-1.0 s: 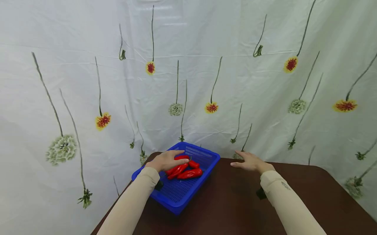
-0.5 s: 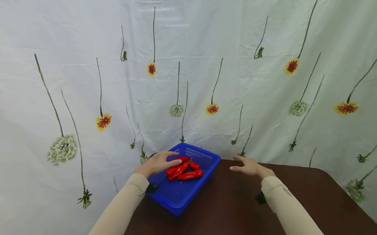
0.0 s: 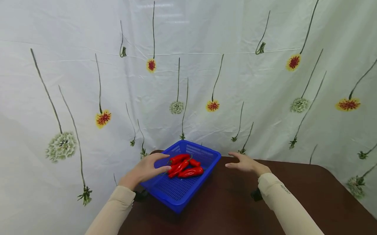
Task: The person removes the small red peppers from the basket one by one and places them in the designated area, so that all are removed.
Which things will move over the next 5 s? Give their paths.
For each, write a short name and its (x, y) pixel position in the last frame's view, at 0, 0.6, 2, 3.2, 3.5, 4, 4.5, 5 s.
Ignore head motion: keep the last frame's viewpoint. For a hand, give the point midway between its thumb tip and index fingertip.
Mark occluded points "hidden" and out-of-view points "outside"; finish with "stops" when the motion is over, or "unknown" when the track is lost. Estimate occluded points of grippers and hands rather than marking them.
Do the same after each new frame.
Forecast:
left hand: (163, 162) (154, 177) (155, 193) (149, 198) (149, 198) (148, 200) stops
right hand: (219, 159) (215, 161) (211, 163) (200, 157) (196, 156) (188, 156) (186, 160) (185, 163)

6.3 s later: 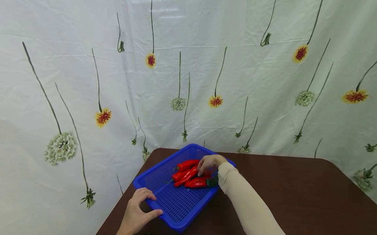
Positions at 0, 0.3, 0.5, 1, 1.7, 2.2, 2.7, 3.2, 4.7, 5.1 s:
red pepper: (198, 183) (198, 183) (198, 183) (197, 187) (196, 189) (192, 179) (193, 173) (195, 167) (223, 156) (232, 156)
right hand: (190, 173) (190, 175) (189, 178) (191, 181) (191, 184) (186, 178) (183, 170) (184, 162) (213, 151) (223, 152)

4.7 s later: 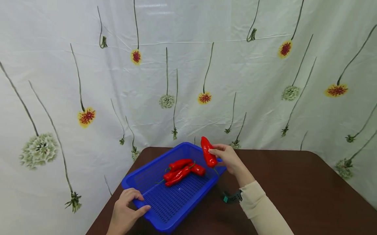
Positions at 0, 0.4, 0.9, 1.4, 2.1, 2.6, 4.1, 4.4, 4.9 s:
red pepper: (209, 153) (218, 153) (227, 157) (235, 159) (239, 166) (238, 169) (240, 179) stops
right hand: (202, 148) (212, 149) (220, 152) (228, 154) (232, 162) (231, 165) (232, 174) stops

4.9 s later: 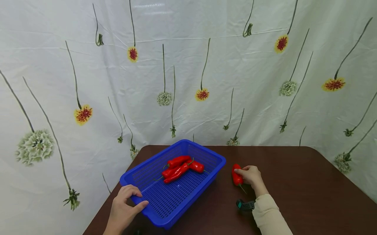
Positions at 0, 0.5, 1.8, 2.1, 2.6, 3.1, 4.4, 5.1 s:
right hand: (231, 170) (235, 168) (216, 154) (208, 148) (197, 145) (188, 148) (179, 151) (172, 156)

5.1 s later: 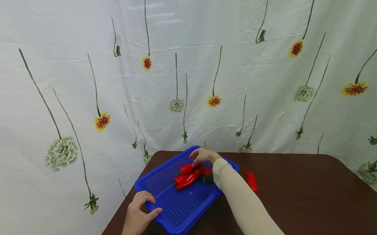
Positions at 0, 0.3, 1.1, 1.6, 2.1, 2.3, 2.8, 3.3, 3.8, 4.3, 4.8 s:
red pepper: (188, 168) (188, 168) (189, 168) (189, 170) (188, 171) (187, 171) (185, 168) (182, 167) (181, 163) (182, 158) (186, 157)
right hand: (184, 162) (182, 163) (184, 166) (185, 169) (183, 170) (182, 171) (178, 169) (176, 168) (174, 164) (175, 159) (179, 157)

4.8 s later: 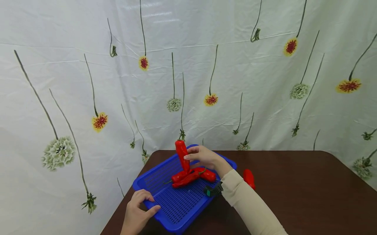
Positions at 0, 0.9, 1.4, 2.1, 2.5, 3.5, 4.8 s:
red pepper: (183, 155) (189, 155) (195, 157) (208, 161) (211, 162) (228, 164) (249, 166)
right hand: (176, 155) (182, 154) (189, 154) (201, 156) (204, 157) (221, 160) (243, 159)

